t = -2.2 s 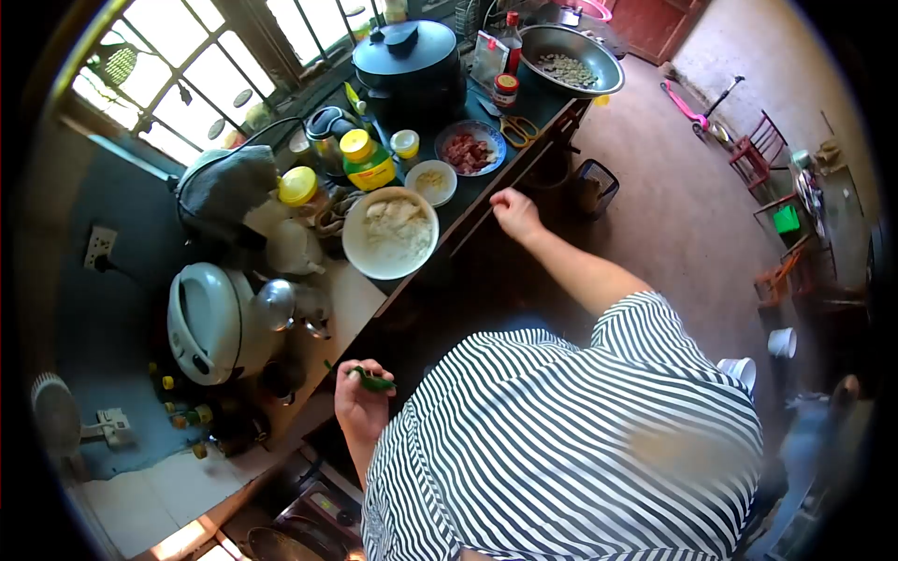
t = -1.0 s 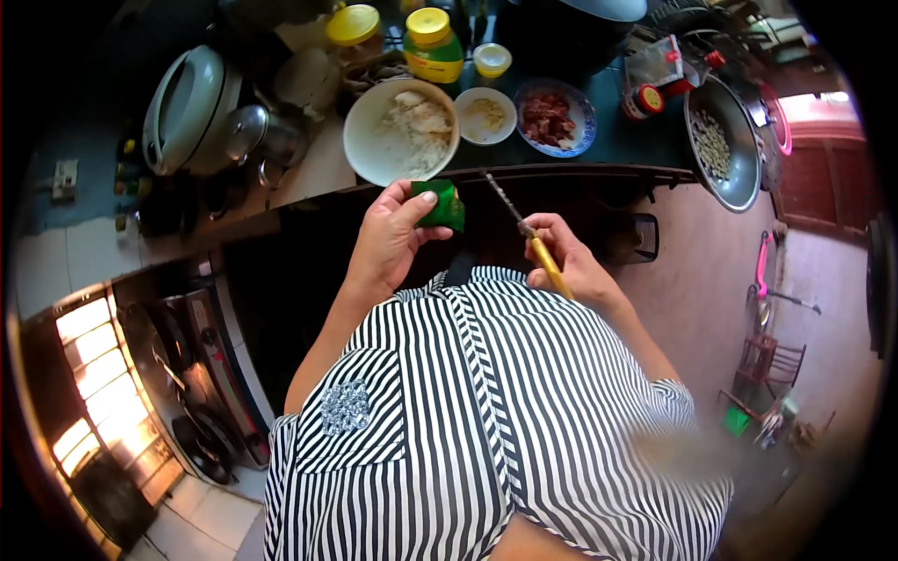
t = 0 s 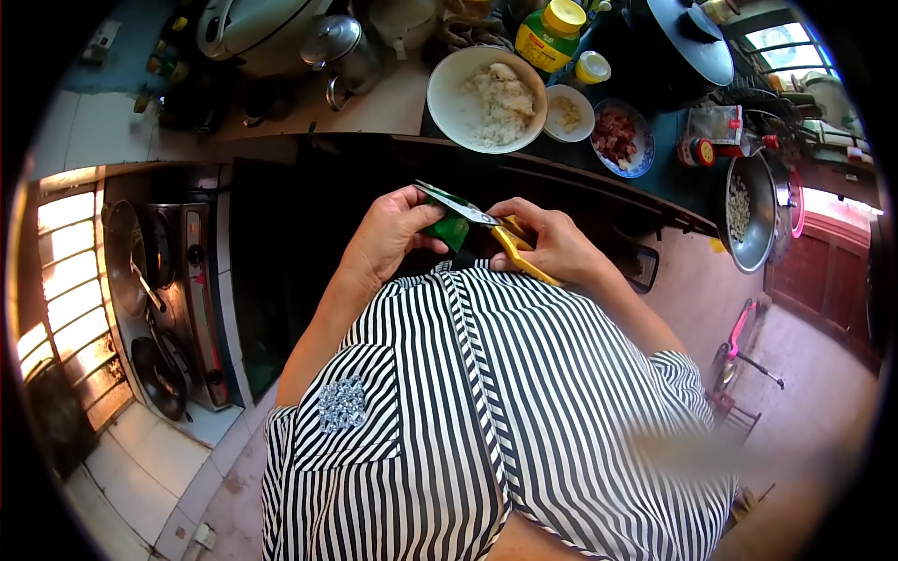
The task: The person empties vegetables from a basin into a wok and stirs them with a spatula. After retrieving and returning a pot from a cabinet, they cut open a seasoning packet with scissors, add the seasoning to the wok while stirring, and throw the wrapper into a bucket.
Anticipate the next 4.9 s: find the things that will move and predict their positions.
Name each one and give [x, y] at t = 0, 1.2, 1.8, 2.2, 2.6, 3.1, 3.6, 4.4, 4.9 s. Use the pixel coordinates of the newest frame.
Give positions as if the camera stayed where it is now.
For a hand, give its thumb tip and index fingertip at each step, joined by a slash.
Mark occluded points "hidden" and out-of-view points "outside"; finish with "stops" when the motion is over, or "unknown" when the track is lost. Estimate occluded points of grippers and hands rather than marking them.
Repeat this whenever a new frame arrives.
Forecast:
green seasoning packet: [448, 227] [486, 180] [168, 287] [112, 300] [122, 256] [124, 247] [122, 250] [114, 294] [106, 332]
yellow-handled scissors: [497, 224] [674, 199] hidden hidden hidden hidden hidden hidden hidden
long metal spatula with wooden handle: [147, 288] [147, 288] [147, 288] [147, 288] [147, 288] [147, 288] [147, 288] [144, 282] [94, 276]
left hand: [441, 204]/[446, 201] [477, 194]/[480, 160] [171, 295]/[157, 278] [110, 306]/[108, 304] [116, 254]/[114, 255] [125, 250]/[120, 246] [121, 255]/[116, 251] [116, 299]/[114, 300] [105, 338]/[103, 332]
right hand: [494, 267]/[496, 220] [676, 183]/[677, 194] [427, 248]/[435, 250] [245, 256]/[252, 255] [219, 217]/[224, 217] [210, 216]/[215, 217] [174, 243]/[177, 242] [162, 293]/[147, 302] [96, 290]/[95, 287]

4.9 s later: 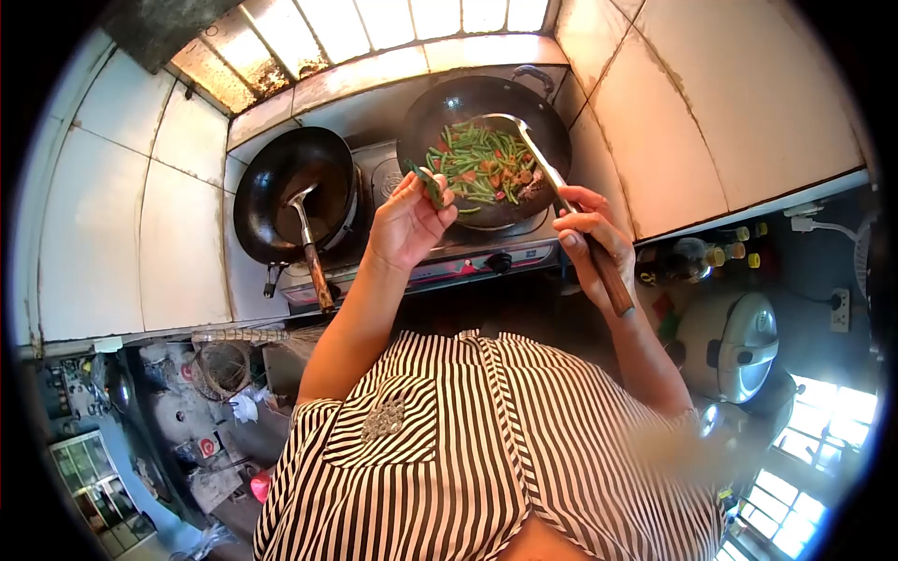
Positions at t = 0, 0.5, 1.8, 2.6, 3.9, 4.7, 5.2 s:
green seasoning packet: [429, 185] [454, 136] [392, 324] [359, 325] [379, 330] [373, 344] [380, 344]
long metal spatula with wooden handle: [560, 194] [571, 208] [546, 113] [554, 136] [515, 216] [520, 147] [543, 165]
green beans with red chili: [483, 165] [485, 167] [462, 137] [476, 156] [463, 179] [466, 166] [493, 156]
left hand: [413, 177]/[427, 174] [435, 130]/[434, 128] [373, 325]/[377, 319] [341, 327]/[343, 321] [362, 336]/[364, 327] [360, 352]/[360, 340] [370, 348]/[384, 345]
right hand: [559, 234]/[562, 227] [580, 247]/[582, 241] [581, 89]/[567, 99] [556, 103]/[554, 113] [538, 238]/[529, 233] [529, 165]/[521, 158] [546, 228]/[548, 210]

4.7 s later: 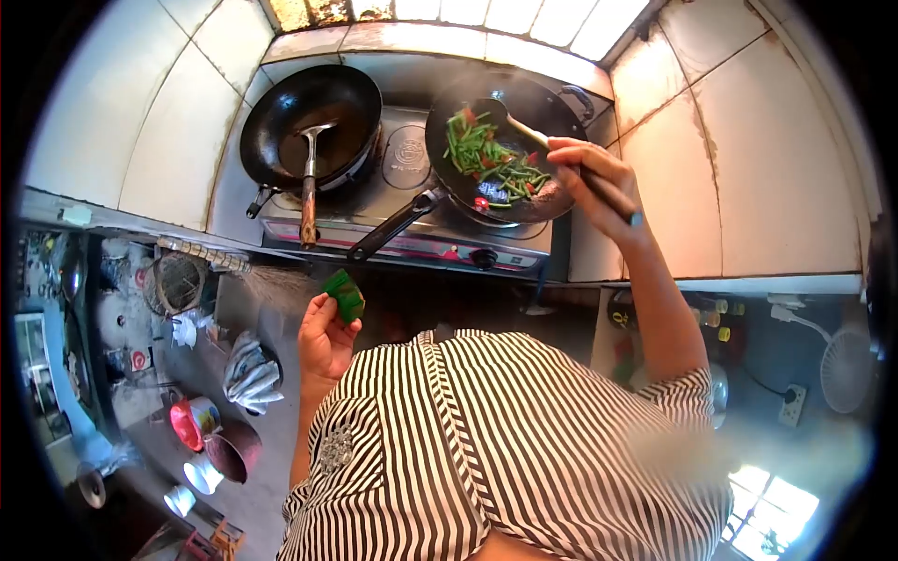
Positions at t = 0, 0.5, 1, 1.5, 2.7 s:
green seasoning packet: [344, 296] [349, 300] [373, 293] [314, 366] [237, 508]
long metal spatula with wooden handle: [558, 151] [569, 178] [520, 228] [525, 204] hidden
small steel cup: [618, 398] [618, 398] [618, 398] [615, 398] [250, 451]
green beans with red chili: [490, 157] [521, 158] [507, 161] [507, 161] hidden
left hand: [328, 299]/[331, 288] [337, 301]/[352, 302] [365, 288]/[376, 297] [306, 369]/[313, 356] [240, 515]/[240, 512]
right hand: [565, 169]/[559, 160] [554, 235]/[563, 219] [523, 278]/[535, 255] [598, 409]/[605, 404] [249, 457]/[252, 456]

